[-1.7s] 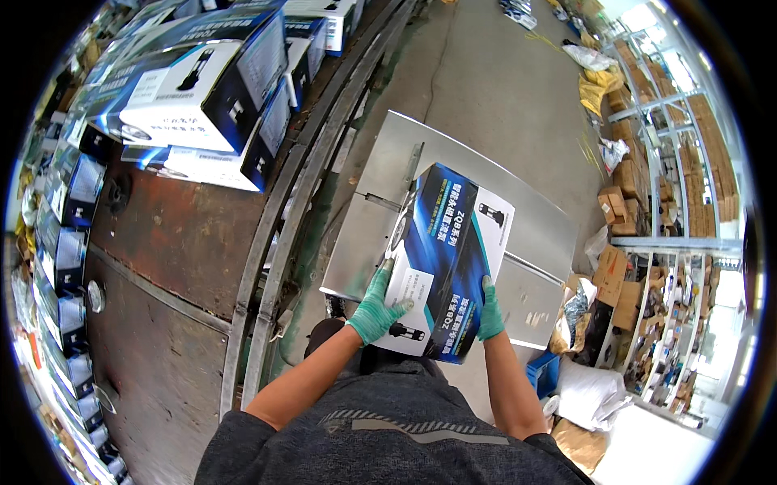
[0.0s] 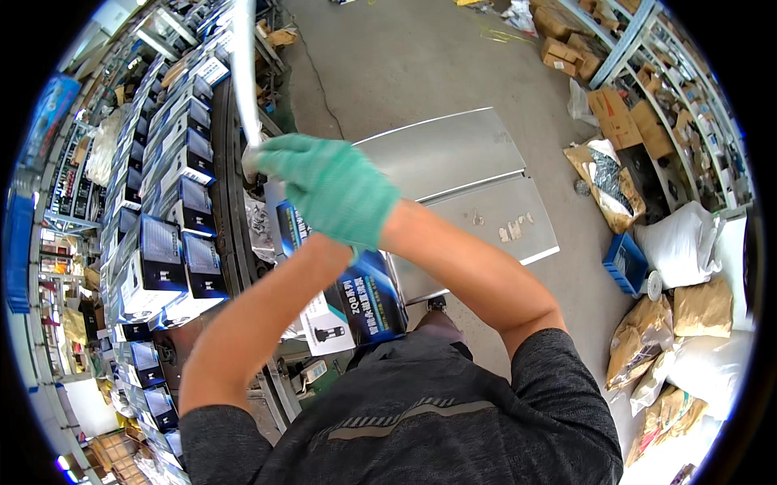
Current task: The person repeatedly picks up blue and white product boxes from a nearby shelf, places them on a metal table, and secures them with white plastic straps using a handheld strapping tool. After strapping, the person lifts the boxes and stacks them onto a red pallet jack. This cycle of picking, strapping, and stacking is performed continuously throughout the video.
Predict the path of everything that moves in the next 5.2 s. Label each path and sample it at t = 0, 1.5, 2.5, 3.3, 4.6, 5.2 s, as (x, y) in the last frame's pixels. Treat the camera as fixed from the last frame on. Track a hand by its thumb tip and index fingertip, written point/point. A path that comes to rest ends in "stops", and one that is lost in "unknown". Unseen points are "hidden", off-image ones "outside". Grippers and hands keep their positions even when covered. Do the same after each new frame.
blue and white product box: (340, 281) (353, 263) (352, 264) (355, 264) (315, 195) (324, 190)
white plastic strap: (246, 73) (277, 216) (327, 220) (328, 216) (306, 140) (323, 133)
left hand: (349, 184)/(368, 168) (272, 243)/(275, 236) (310, 257)/(310, 244) (333, 326)/(331, 311) (268, 253)/(290, 258) (296, 238)/(282, 223)
right hand: (291, 181)/(255, 161) (357, 199)/(385, 181) (357, 200)/(385, 182) (375, 212)/(395, 199) (363, 250)/(366, 225) (525, 177)/(526, 179)

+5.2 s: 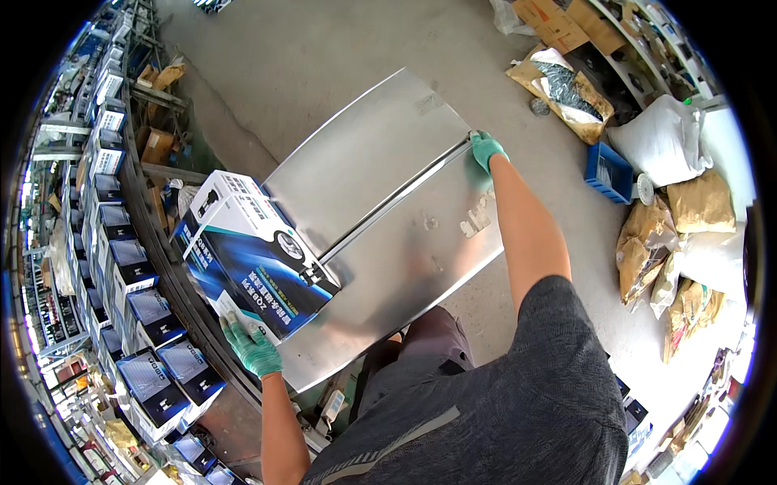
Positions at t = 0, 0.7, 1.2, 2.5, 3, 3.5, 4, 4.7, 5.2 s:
blue and white product box: (253, 257) (211, 293) (244, 267) (253, 257) (255, 254) (255, 256) (254, 254) (244, 262) (244, 261)
white plastic strap: (212, 215) (206, 223) (200, 230) (208, 223) (211, 219) (210, 221) (210, 220) (202, 230) (204, 227)
white plastic strap: (407, 190) (81, 257) (256, 308) (240, 307) (248, 309) (255, 287) (274, 278) (280, 285) (280, 286)
left hand: (250, 323)/(230, 313) (298, 308)/(306, 296) (213, 368)/(212, 363) (225, 345)/(227, 339) (226, 344)/(227, 335) (248, 317)/(247, 309) (259, 311)/(255, 301) (252, 314)/(235, 307) (251, 318)/(237, 312)
right hand: (474, 134)/(475, 134) (167, 340)/(131, 343) (274, 245)/(280, 217) (278, 256)/(302, 223) (280, 254)/(303, 223) (280, 256)/(302, 225) (281, 254)/(303, 224) (278, 258)/(302, 228) (271, 249)/(278, 210)

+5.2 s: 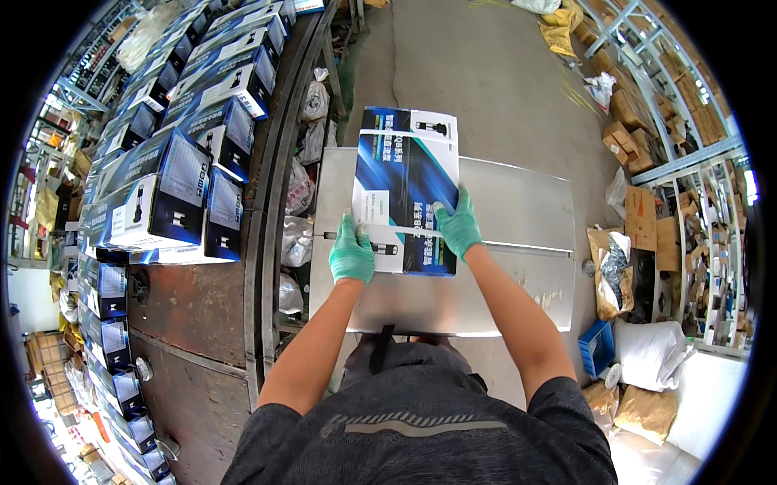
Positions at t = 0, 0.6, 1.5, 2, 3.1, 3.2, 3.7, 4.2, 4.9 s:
blue and white product box: (407, 188) (416, 209) (433, 304) (442, 378) outside outside outside stops
white plastic strap: (408, 135) (432, 152) (472, 322) (462, 406) outside outside outside stops
white plastic strap: (403, 230) (401, 248) hidden hidden outside outside outside outside outside
left hand: (361, 230)/(347, 213) (355, 233)/(340, 229) (364, 201)/(368, 211) (412, 220)/(406, 234) outside outside outside outside (470, 470)/(471, 459)
right hand: (439, 203)/(463, 185) (450, 150)/(468, 144) (466, 338)/(463, 333) (452, 413)/(439, 401) outside outside outside outside outside

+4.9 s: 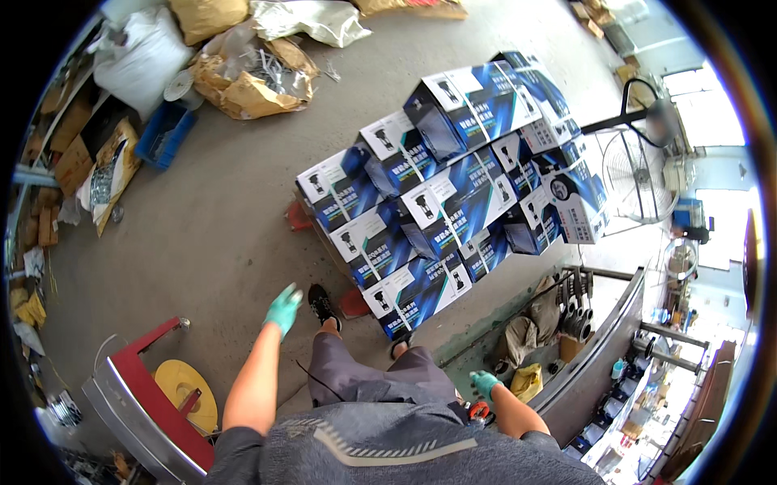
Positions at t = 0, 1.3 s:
left hand: (299, 294)/(294, 285) (281, 475)/(281, 475)
right hand: (469, 375)/(470, 376) (244, 334)/(249, 326)

